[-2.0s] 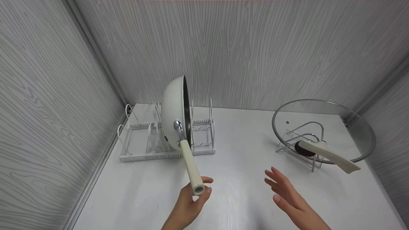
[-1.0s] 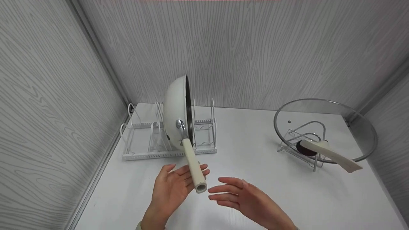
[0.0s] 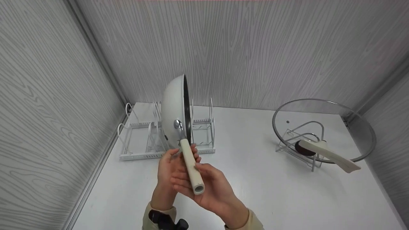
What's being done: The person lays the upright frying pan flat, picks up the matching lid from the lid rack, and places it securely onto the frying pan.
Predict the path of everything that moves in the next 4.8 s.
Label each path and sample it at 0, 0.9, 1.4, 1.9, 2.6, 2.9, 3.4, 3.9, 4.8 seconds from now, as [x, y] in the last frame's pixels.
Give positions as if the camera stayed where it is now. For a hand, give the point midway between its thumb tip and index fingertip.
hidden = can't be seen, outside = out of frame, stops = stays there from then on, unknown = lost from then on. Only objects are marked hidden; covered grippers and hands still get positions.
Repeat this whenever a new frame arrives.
cream frying pan with dark interior: [178, 113] [177, 114] [177, 114] [178, 114] [178, 114] [178, 115] [178, 114] [178, 109] [173, 100]
left hand: [184, 144] [186, 147] [187, 150] [189, 153] [192, 157] stops
right hand: [183, 165] [185, 171] [183, 178] [185, 186] [184, 192] [185, 192] [185, 192] [187, 193] [185, 201]

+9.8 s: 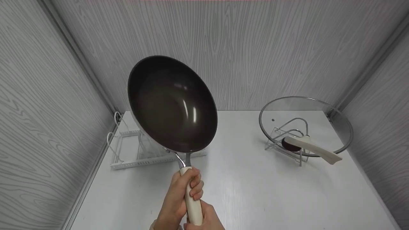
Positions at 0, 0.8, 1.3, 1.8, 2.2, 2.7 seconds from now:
cream frying pan with dark interior: [172, 105] [179, 111] [179, 110] [179, 107] [183, 107] hidden
right hand: [180, 212] [181, 210] [181, 202] [184, 200] [196, 197] unknown

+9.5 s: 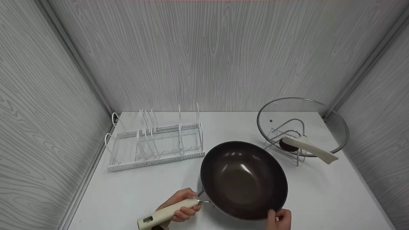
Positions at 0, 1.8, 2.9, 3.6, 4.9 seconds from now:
left hand: [192, 198] [181, 180] [176, 182] [190, 205] [201, 211]
right hand: [272, 210] [252, 219] [255, 219] [272, 216] [288, 203]

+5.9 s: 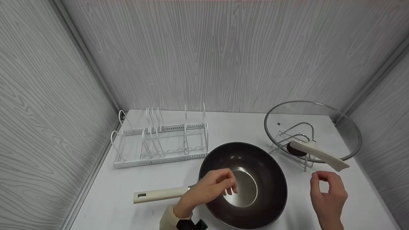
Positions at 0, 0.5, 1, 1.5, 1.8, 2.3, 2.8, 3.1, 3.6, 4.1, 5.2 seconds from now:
glass lid with cream handle: [313, 132] [313, 132] [313, 132] [313, 132] [313, 132] [313, 132] [313, 132] [313, 131] [313, 131] [315, 129] [328, 121]
left hand: [232, 180] [241, 155] [250, 146] [262, 145] [271, 145] [283, 146] [284, 148] [285, 148] [288, 148] [288, 147] [286, 144]
right hand: [313, 170] [311, 160] [306, 151] [305, 148] [306, 148] [307, 147] [315, 150] [312, 154] [312, 155] [312, 152] [325, 148]

